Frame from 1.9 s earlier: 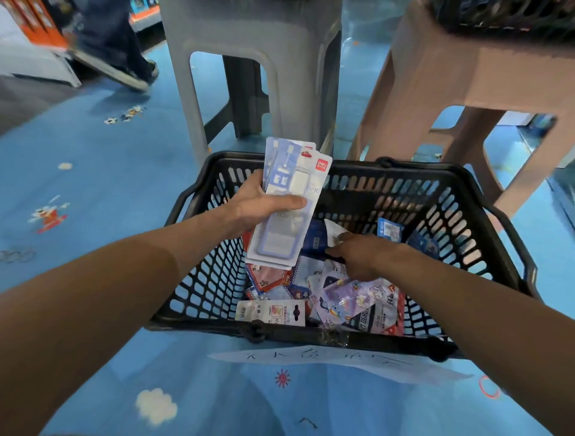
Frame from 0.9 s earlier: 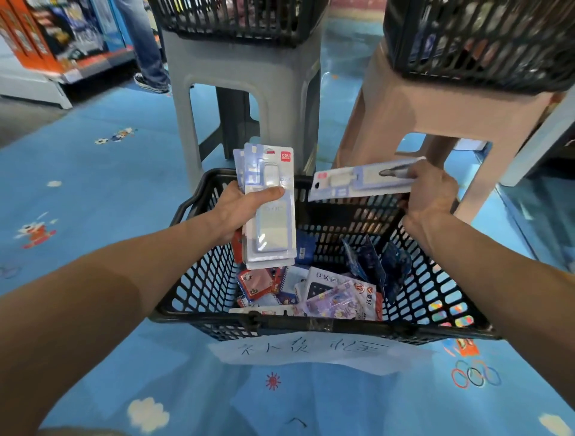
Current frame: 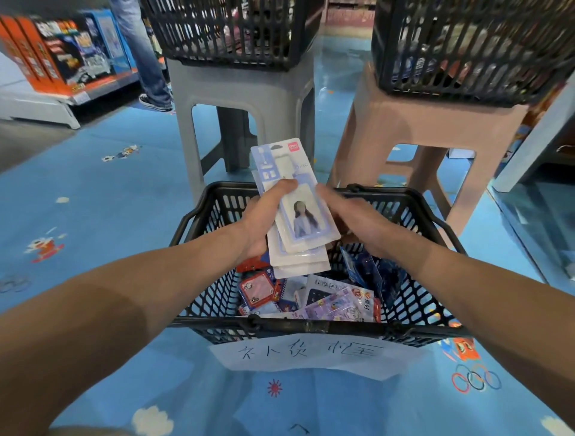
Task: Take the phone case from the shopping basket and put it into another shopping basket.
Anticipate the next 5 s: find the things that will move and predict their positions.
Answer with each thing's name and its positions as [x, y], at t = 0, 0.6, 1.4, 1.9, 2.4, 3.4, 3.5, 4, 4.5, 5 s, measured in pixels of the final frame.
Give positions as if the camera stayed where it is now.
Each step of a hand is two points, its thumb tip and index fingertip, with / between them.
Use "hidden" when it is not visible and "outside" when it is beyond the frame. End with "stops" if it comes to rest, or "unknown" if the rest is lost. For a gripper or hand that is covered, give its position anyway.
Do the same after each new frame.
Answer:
stack of white and lilac case packs: [291, 220] [297, 203] outside outside outside [400, 49] [403, 41] [400, 40] [406, 12] [406, 15]
case pack with woman's portrait: [297, 195] [296, 183] outside hidden outside [413, 16] [416, 7] [411, 10] outside outside
left hand: [297, 187]/[299, 194] [296, 174]/[308, 179] unknown
right hand: [314, 183]/[311, 215] [298, 174]/[286, 190] outside unknown

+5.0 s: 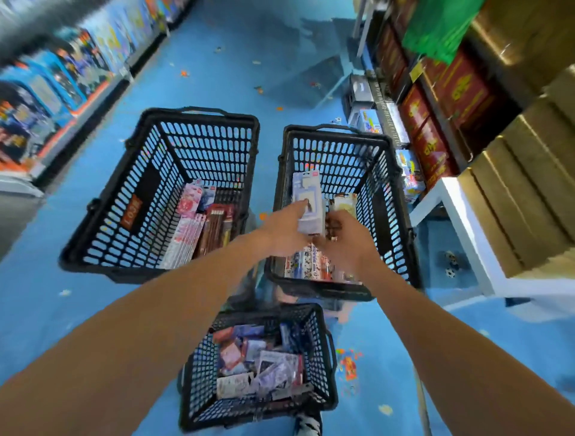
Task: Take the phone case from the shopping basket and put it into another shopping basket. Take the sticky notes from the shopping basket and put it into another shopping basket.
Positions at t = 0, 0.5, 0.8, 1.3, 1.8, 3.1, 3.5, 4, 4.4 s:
pink cartoon stationery packs: [234, 386] [234, 386] [234, 386] [234, 386] [234, 389] [241, 356] [246, 354] [239, 346] [233, 351]
purple pony stationery pack: [272, 377] [272, 377] [272, 377] [272, 377] [272, 377] [272, 377] [272, 377] [296, 380] [260, 350]
left hand: [305, 241]/[308, 215] [227, 381]/[215, 384] [235, 409]/[228, 409] [245, 382]/[243, 370] [235, 391]/[234, 380] [237, 335]/[247, 342] [249, 348]/[254, 349] [246, 344]/[239, 335] [241, 346]/[239, 343]
right hand: [312, 236]/[324, 218] [269, 373]/[279, 379] [279, 399]/[282, 401] [269, 386]/[262, 364] [277, 380]/[274, 377] [235, 378]/[234, 362] [243, 361]/[240, 354] [287, 386]/[286, 381] [264, 360]/[267, 359]

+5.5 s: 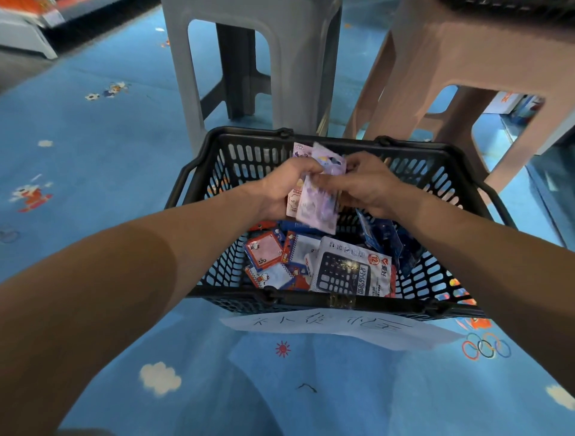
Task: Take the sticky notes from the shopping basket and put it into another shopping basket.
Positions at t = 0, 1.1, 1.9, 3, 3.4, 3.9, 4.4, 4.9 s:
pink cartoon stationery packs: [300, 180] [285, 200] [279, 206] [262, 179] [309, 161] [329, 145] [357, 10] hidden
purple pony stationery pack: [321, 189] [292, 204] [283, 209] [270, 187] [315, 167] [335, 149] outside hidden
left hand: [322, 177]/[331, 185] [299, 224]/[301, 214] [290, 233]/[293, 218] [279, 207]/[278, 188] [324, 191]/[325, 162] [326, 186]/[333, 163] [350, 95]/[357, 95] unknown
right hand: [311, 182]/[327, 170] [346, 177]/[341, 190] [406, 225]/[397, 224] [365, 203]/[370, 209] [300, 156]/[302, 143] [323, 130]/[321, 129] [331, 41]/[331, 41] unknown

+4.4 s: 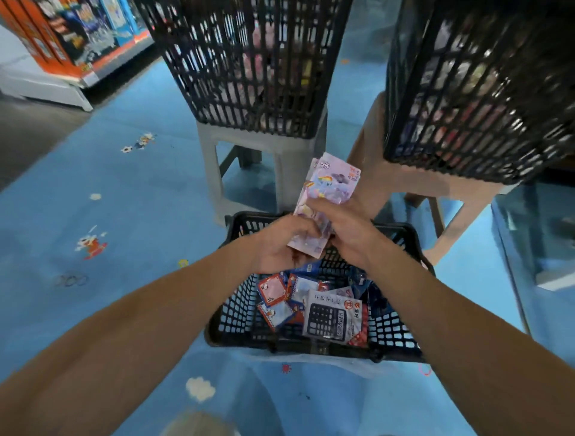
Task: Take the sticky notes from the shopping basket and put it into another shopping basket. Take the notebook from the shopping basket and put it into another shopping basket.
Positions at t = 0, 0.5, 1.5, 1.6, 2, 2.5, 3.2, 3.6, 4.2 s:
pink cartoon stationery packs: [320, 203] outside [233, 6] [236, 21] [230, 26] [229, 0] outside hidden hidden
purple pony stationery pack: [324, 205] outside [233, 8] [237, 23] [230, 28] [228, 2] outside hidden hidden
red-backed Hello Kitty sticky note pack: [266, 264] [266, 264] [266, 264] [266, 264] [266, 264] [266, 264] [266, 264] [266, 264] [275, 251]
blue and red Hello Kitty sticky note packs: [307, 267] [307, 267] [307, 267] [307, 267] [307, 267] [307, 267] [307, 267] [307, 267] [296, 260]
left hand: [319, 241]/[324, 237] outside unknown
right hand: [309, 205]/[310, 195] outside [230, 30]/[231, 40] [237, 44]/[233, 52] [234, 59]/[226, 54] outside/[256, 17] outside [350, 300]/[355, 291] [307, 275]/[307, 252]

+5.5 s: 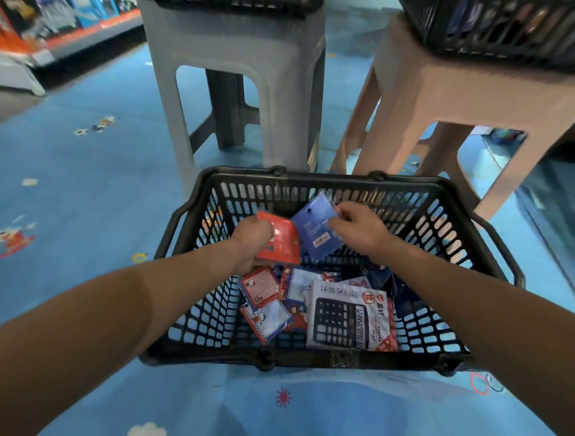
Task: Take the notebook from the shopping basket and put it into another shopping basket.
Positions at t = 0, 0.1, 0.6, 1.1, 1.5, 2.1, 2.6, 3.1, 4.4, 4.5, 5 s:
red-backed Hello Kitty sticky note pack: [278, 238] [283, 234] [275, 213] [300, 228] [339, 256] [340, 256] [305, 234] [291, 235] hidden hidden hidden
blue and red Hello Kitty sticky note packs: [318, 227] [329, 218] [297, 229] [299, 232] [340, 257] [341, 258] [303, 236] [291, 235] [320, 248] stops
pink Hello Kitty sticky note packs: [261, 287] [261, 287] [261, 287] [261, 287] [261, 287] [261, 287] [261, 287] [261, 287] [273, 316] [274, 318] [277, 321]
left hand: [268, 239]/[276, 232] [271, 236]/[276, 224] [275, 211]/[270, 196] [289, 228]/[281, 224] [307, 250]/[303, 247] [296, 234]/[291, 242] [279, 231]/[293, 244] [274, 210]/[294, 241] [264, 321]/[258, 284] [263, 326]/[257, 285] [292, 328]/[263, 295]
right hand: [333, 221]/[337, 229] [345, 212]/[347, 219] [309, 223]/[307, 229] [308, 232]/[314, 247] [340, 253]/[338, 248] [341, 254]/[340, 244] [319, 235]/[315, 232] [300, 248]/[296, 232] [324, 256]/[320, 239] stops

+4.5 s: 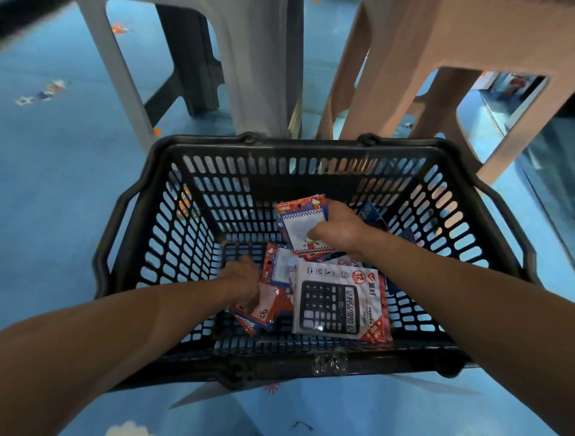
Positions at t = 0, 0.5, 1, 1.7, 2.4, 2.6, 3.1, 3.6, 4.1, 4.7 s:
blue and red Hello Kitty sticky note packs: [305, 226] [308, 227] [310, 224] [317, 211] [298, 205] [312, 214] [324, 225] [321, 229] [320, 231] [331, 225]
pink Hello Kitty sticky note packs: [259, 302] [261, 305] [251, 298] [262, 215] [270, 213] hidden hidden hidden hidden hidden
white and red Hello Kitty sticky note packs: [281, 266] [281, 266] [281, 266] [281, 266] [281, 266] [281, 266] [285, 260] [282, 263] [282, 271] [285, 251]
left hand: [247, 311]/[239, 268] [277, 312]/[245, 278] [254, 295]/[249, 281] [259, 206]/[267, 204] [280, 213]/[290, 201] [278, 232]/[289, 228] [294, 282]/[286, 280] [290, 278]/[288, 276] [279, 282]/[275, 286] [280, 254]/[273, 248]
right hand: [308, 236]/[303, 217] [309, 236]/[306, 217] [311, 231]/[309, 215] [316, 223]/[311, 202] [297, 220]/[291, 191] [313, 229]/[308, 210] [326, 237]/[322, 223] [322, 238]/[318, 226] [320, 241]/[318, 227] [333, 237]/[329, 221]

